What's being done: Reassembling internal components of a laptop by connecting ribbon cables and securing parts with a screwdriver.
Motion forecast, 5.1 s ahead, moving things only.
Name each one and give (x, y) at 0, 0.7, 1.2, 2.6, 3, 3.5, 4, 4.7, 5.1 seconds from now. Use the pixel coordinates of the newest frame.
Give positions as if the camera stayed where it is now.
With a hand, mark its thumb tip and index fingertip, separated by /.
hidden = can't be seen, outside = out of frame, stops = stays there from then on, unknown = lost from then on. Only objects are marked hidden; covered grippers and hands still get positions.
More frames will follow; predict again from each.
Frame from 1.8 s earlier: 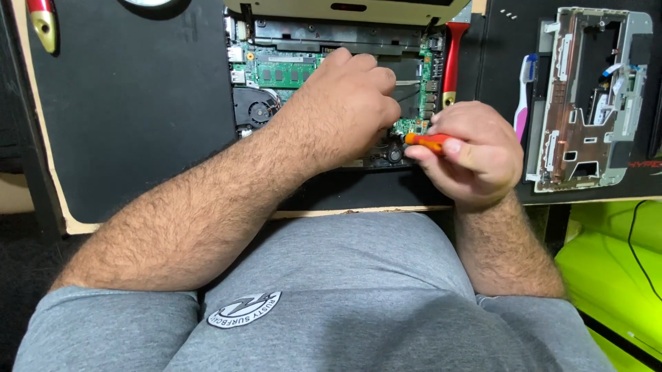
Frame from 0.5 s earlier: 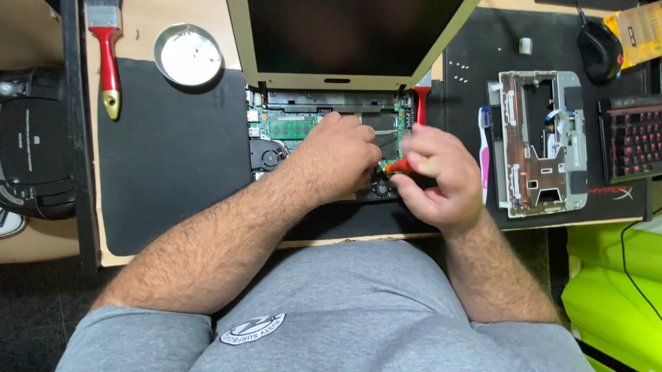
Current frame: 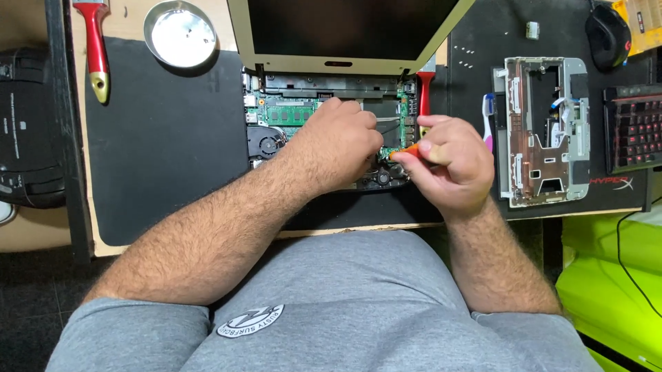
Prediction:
orange-handled screwdriver: (407, 153) (398, 157) (402, 156) (400, 160) (404, 162) (480, 154) (445, 136) (439, 108) (439, 108)
right hand: (397, 152)/(417, 151) (391, 157)/(404, 155) (392, 159)/(406, 158) (390, 162)/(404, 157) (389, 164)/(408, 162) (467, 160)/(482, 169) (438, 166)/(437, 143) (421, 152)/(425, 137) (384, 167)/(392, 154)

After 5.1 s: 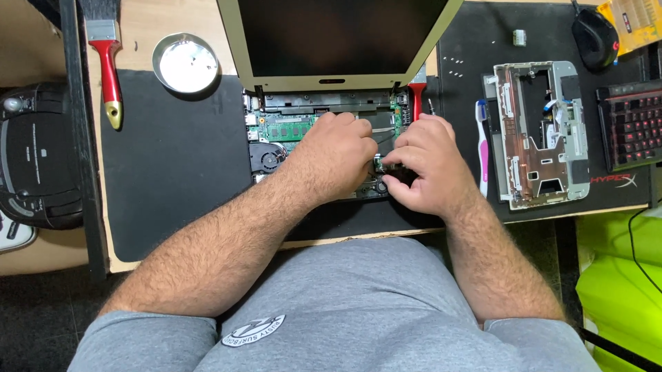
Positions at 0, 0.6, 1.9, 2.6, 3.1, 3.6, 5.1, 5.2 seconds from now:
left hand: (368, 157)/(365, 157) (367, 157)/(367, 157) (364, 152)/(366, 157) (366, 152)/(366, 158) (365, 150)/(365, 156) (363, 158)/(364, 163) (365, 164)/(375, 169) (364, 164)/(375, 171)
right hand: (382, 176)/(389, 163) (383, 171)/(387, 165) (384, 170)/(387, 165) (386, 167)/(390, 166) (387, 164)/(392, 164) (392, 167)/(392, 164) (383, 172)/(387, 166) (384, 170)/(387, 166)

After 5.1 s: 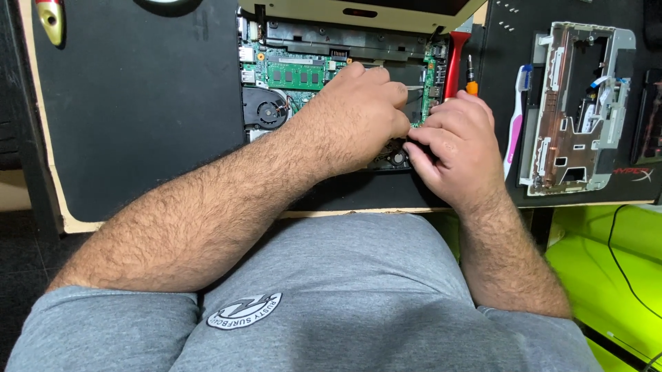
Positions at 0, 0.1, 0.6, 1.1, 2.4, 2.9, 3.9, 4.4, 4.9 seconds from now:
left hand: (383, 130)/(395, 138) (382, 129)/(394, 140) (384, 127)/(396, 136) (382, 124)/(397, 135) (391, 125)/(389, 136) (399, 117)/(397, 127) (402, 113)/(399, 122) stops

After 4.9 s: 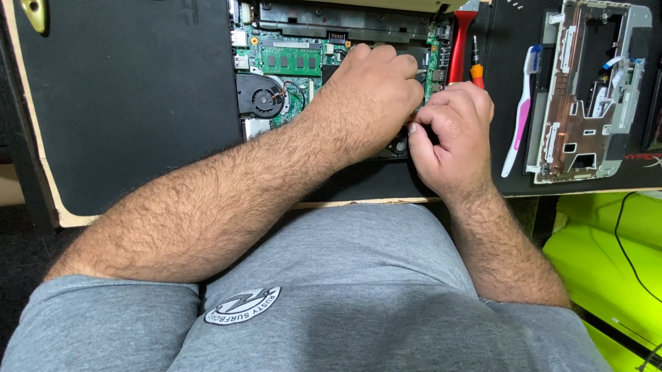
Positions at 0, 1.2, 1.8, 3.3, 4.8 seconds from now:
left hand: (400, 98)/(399, 108) (394, 110)/(390, 123) (388, 113)/(391, 124) (396, 115)/(401, 124) (387, 105)/(389, 120)

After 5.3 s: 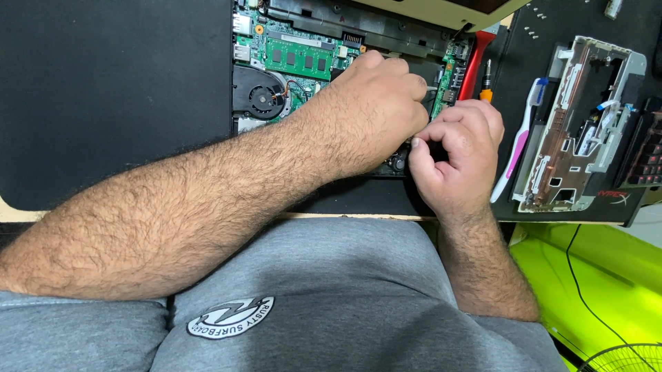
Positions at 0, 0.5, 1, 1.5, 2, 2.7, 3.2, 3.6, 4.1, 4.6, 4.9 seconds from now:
left hand: (400, 122)/(395, 137) (399, 129)/(396, 143) (401, 130)/(400, 141) (401, 126)/(396, 139) (394, 123)/(390, 138) (407, 122)/(405, 124) (399, 116)/(399, 122) (395, 125)/(402, 121) (397, 121)/(399, 128) stops
right hand: (418, 138)/(422, 140) (419, 141)/(422, 142) (411, 152)/(421, 142) (419, 140)/(422, 140) (417, 140)/(423, 141) (419, 137)/(426, 141) (416, 145)/(410, 134) (408, 152)/(417, 149) (409, 147)/(414, 140) (409, 152)/(413, 144) (439, 150)/(441, 148)

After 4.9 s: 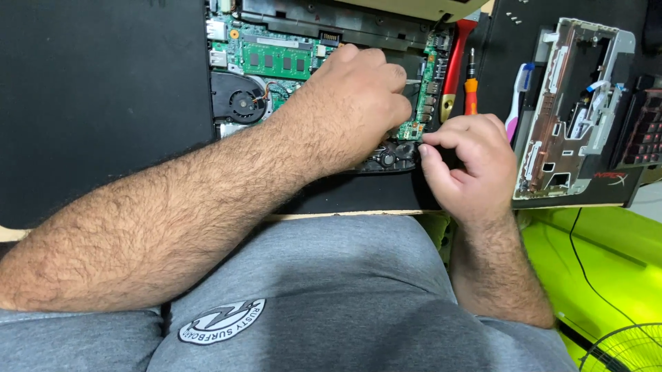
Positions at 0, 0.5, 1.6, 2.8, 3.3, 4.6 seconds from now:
left hand: (384, 121)/(385, 124) (385, 118)/(383, 124) (385, 129)/(387, 136) (380, 128)/(377, 130) (360, 122)/(399, 111) (403, 144)/(395, 140)
right hand: (425, 143)/(427, 140) (399, 142)/(401, 138) (396, 142)/(408, 140) (397, 144)/(403, 139) (446, 140)/(454, 137) (412, 152)/(424, 150)

